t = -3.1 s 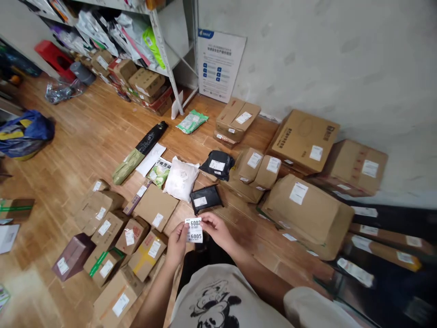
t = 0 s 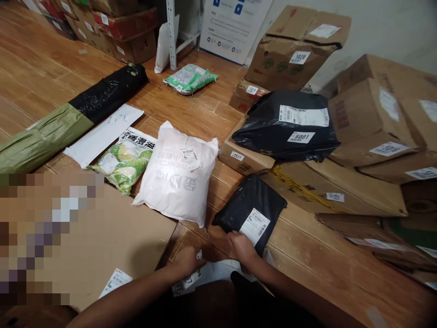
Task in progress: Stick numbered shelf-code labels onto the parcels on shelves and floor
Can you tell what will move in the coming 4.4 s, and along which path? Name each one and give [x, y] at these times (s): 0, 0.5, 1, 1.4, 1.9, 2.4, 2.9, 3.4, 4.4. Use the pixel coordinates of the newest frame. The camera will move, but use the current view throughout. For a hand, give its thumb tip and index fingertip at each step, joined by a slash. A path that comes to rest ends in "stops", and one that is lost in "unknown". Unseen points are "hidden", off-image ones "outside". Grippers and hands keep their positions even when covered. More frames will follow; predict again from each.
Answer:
strip of numbered labels: [193, 273] [195, 271] [201, 250] [197, 236] [191, 242] [160, 265] [161, 249] [161, 244] [160, 254]
white label 6005: [212, 256] [210, 245] [208, 235] [201, 217] [196, 221] [165, 221] [175, 217] [164, 217] [164, 217]
white label 6006: hidden [199, 271] [203, 250] [200, 232] [194, 236] [164, 247] [160, 235] [160, 229] [146, 215]
white label 6007: hidden hidden [196, 261] [197, 244] [190, 249] [161, 262] [161, 249] [162, 242] [157, 243]
white label 6008: hidden hidden hidden hidden hidden [158, 280] [161, 263] [161, 261] [161, 257]
left hand: [205, 261]/[202, 258] [207, 259]/[206, 260] [208, 235]/[209, 240] [197, 218]/[203, 223] [193, 220]/[193, 227] [162, 247]/[166, 253] [154, 240]/[162, 245] [157, 229]/[158, 222] [137, 214]/[141, 215]
right hand: [228, 240]/[225, 244] [235, 237]/[227, 233] [216, 233]/[212, 229] [206, 213]/[206, 213] [195, 221]/[197, 220] [169, 218]/[169, 222] [176, 211]/[184, 203] [160, 236]/[164, 239] [154, 243]/[160, 248]

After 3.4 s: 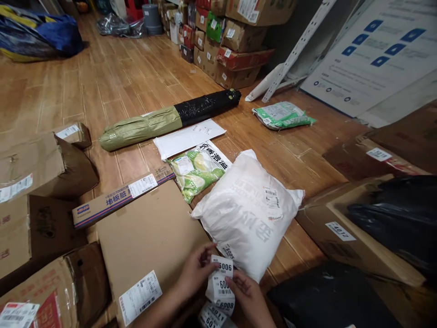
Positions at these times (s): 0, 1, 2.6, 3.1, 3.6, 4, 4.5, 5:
strip of numbered labels: [221, 286] [213, 296] hidden hidden hidden hidden hidden hidden
white label 6006: [223, 266] [206, 235] hidden hidden hidden hidden hidden hidden
white label 6007: [223, 285] [211, 278] hidden hidden hidden hidden hidden hidden
left hand: [221, 265]/[219, 253] [199, 229]/[200, 231] unknown
right hand: [225, 278]/[222, 280] [211, 278]/[209, 284] unknown

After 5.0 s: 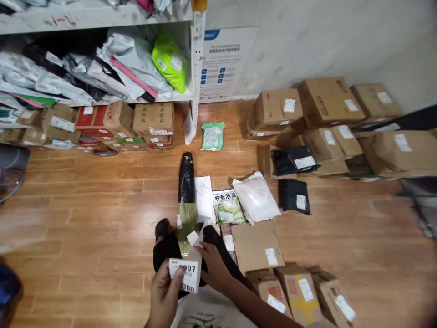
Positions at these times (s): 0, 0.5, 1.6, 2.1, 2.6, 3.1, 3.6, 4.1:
strip of numbered labels: [184, 276] [173, 223] [197, 208] [196, 211] [190, 209] [190, 204] [185, 198] [185, 199]
white label 6007: [184, 269] [178, 216] [199, 205] [198, 208] [209, 220] hidden hidden hidden
white label 6008: [185, 288] [178, 216] [197, 209] [196, 211] [193, 205] [192, 201] [187, 193] [187, 195]
white label 6010: hidden hidden hidden hidden [190, 210] [190, 205] [185, 198] [185, 200]
left hand: [184, 265]/[185, 271] [178, 213]/[176, 216] [198, 206]/[199, 207] [198, 210]/[198, 210] [191, 205]/[189, 207] [189, 200]/[188, 203] [183, 194]/[183, 195] [183, 195]/[184, 196]
right hand: [199, 270]/[194, 251] [188, 222]/[185, 215] [201, 204]/[200, 204] [199, 207]/[199, 208] [209, 220]/[209, 221] [209, 221]/[210, 221] [211, 221]/[212, 222] [209, 221]/[207, 219]

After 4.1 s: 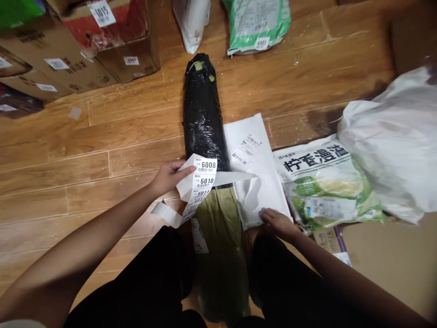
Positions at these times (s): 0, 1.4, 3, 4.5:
strip of numbered labels: [202, 179] [191, 195] hidden hidden
white label 6008: [206, 165] [197, 98] [196, 60] [196, 60]
left hand: [195, 168]/[197, 169] [196, 203]/[192, 200] unknown
right hand: [264, 222]/[259, 218] [202, 94]/[203, 92] unknown

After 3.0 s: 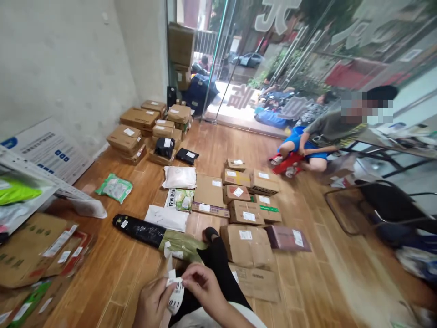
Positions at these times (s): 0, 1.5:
strip of numbered labels: [175, 293] [234, 184]
white label 6010: [177, 286] [232, 182]
left hand: [173, 284]/[173, 293] [232, 181]/[231, 184]
right hand: [183, 282]/[183, 274] [233, 181]/[233, 183]

